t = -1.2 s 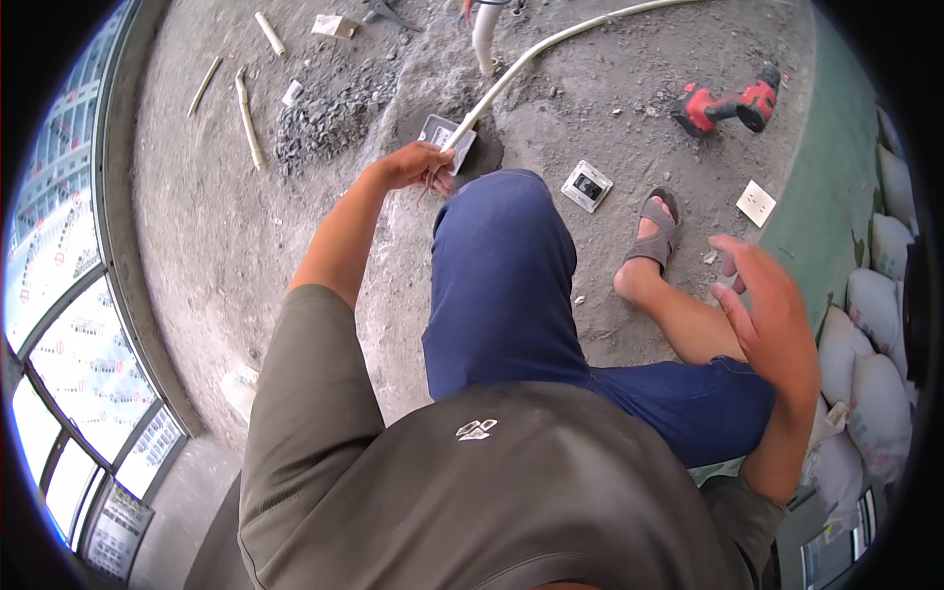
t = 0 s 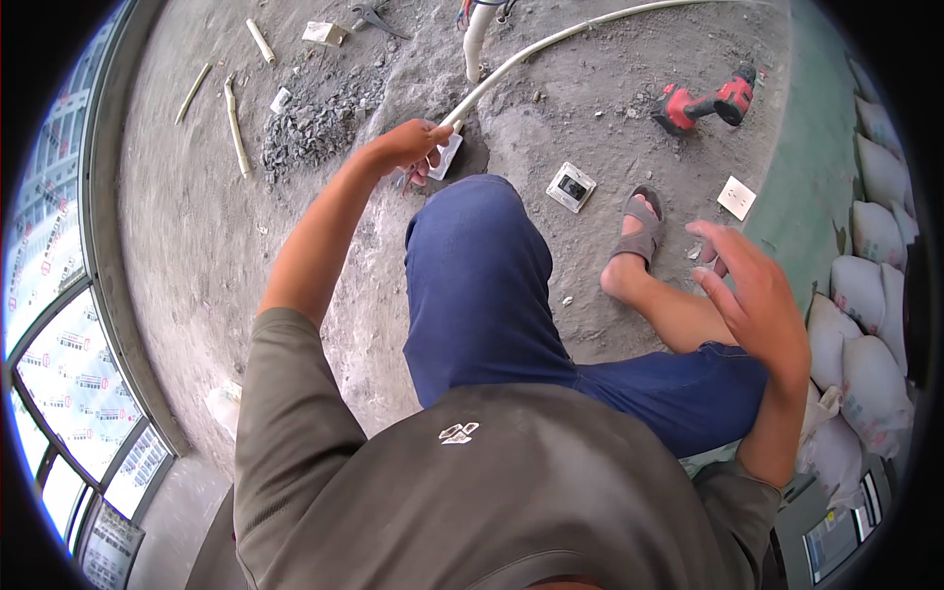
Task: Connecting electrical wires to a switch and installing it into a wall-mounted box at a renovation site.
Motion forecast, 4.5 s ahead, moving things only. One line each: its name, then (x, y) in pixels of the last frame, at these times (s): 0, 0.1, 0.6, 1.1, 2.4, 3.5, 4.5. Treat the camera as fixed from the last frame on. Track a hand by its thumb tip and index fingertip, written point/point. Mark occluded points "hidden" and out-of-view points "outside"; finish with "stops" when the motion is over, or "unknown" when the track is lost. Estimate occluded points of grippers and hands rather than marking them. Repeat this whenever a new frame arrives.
long white conduit with wires: (528, 52) (522, 48) (543, 40) (525, 51) (521, 54) (494, 72) (549, 43)
left hand: (450, 124)/(444, 149) (432, 125)/(427, 128) (466, 103)/(449, 108) (468, 113)/(451, 124) (458, 121)/(449, 145) (417, 160)/(423, 164) (408, 123)/(410, 109)
right hand: (710, 273)/(703, 225) (702, 275)/(697, 225) (698, 268)/(691, 220) (711, 273)/(707, 230) (711, 284)/(709, 238) (709, 291)/(706, 248) (692, 253)/(690, 209)

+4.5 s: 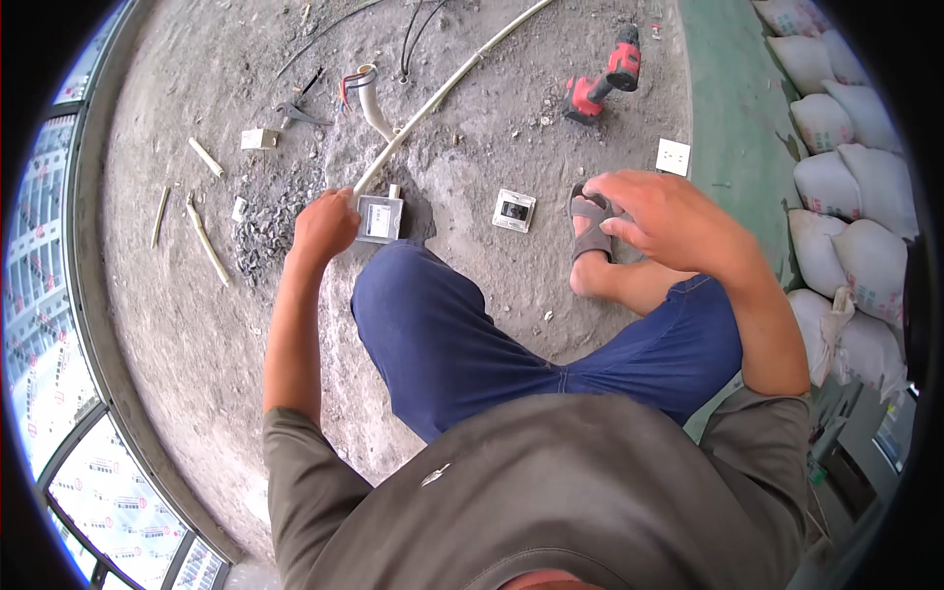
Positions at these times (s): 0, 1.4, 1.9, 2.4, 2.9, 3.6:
left hand: (349, 204)/(348, 190) (376, 208)/(363, 220) (381, 200)/(368, 216) (398, 205)/(389, 223) (387, 213)/(376, 226) (386, 210)/(373, 221)

